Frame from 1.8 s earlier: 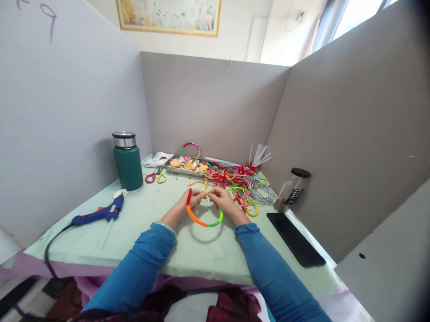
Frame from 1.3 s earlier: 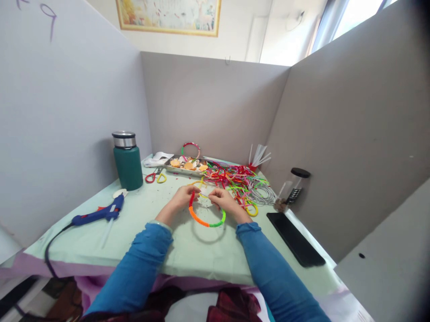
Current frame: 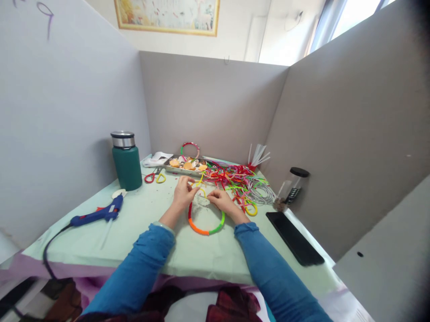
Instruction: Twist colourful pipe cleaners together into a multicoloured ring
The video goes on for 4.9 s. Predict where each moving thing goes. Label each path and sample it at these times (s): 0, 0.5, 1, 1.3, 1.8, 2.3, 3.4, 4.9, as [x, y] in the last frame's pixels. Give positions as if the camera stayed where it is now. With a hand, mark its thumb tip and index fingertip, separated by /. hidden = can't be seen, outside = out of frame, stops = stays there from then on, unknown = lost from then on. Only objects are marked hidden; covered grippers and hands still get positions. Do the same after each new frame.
yellow pipe cleaner: [198, 183] [199, 183] [199, 184] [196, 185] [201, 185] [199, 185] [176, 196] [187, 178]
left hand: [199, 188]/[196, 182] [204, 198]/[204, 201] [204, 198]/[202, 202] [204, 197]/[201, 201] [202, 192]/[202, 192] [203, 195]/[207, 192] [204, 202]/[202, 195] [204, 199]/[204, 202]

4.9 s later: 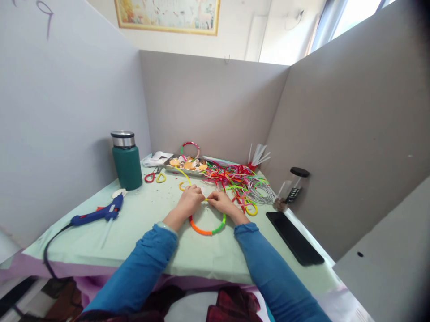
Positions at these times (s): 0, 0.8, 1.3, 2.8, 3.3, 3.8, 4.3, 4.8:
red, orange and green pipe cleaner ring: [206, 233] [212, 239] [216, 233] [209, 227] [211, 225] stops
yellow pipe cleaner: [187, 178] [179, 195] [205, 197] [204, 193] [205, 197] [205, 202] stops
right hand: [210, 202]/[208, 202] [209, 206]/[207, 207] [212, 200]/[211, 201] [210, 196]/[206, 194] [209, 199]/[206, 198] [209, 203]/[206, 203] [209, 205]/[206, 206] [207, 204]/[206, 207]

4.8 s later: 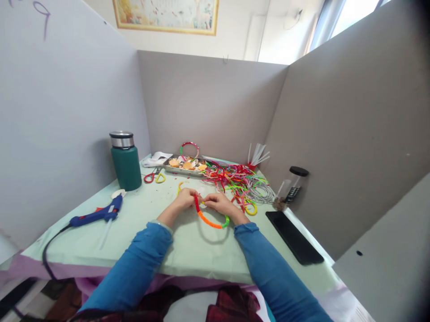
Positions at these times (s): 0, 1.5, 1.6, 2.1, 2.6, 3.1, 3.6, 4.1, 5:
red, orange and green pipe cleaner ring: [212, 224] [205, 238] [205, 238] [205, 232] stops
right hand: [206, 204]/[205, 207] [208, 197]/[204, 193] [208, 197]/[203, 194] stops

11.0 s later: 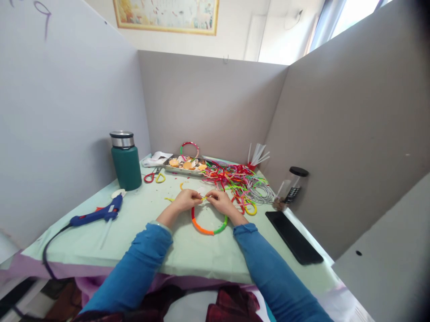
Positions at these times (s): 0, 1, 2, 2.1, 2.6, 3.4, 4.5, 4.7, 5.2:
left hand: [202, 201]/[202, 201] [202, 197]/[201, 198] [204, 197]/[203, 197] [204, 197]/[202, 198] [200, 190]/[199, 199] [201, 197]/[203, 198] stops

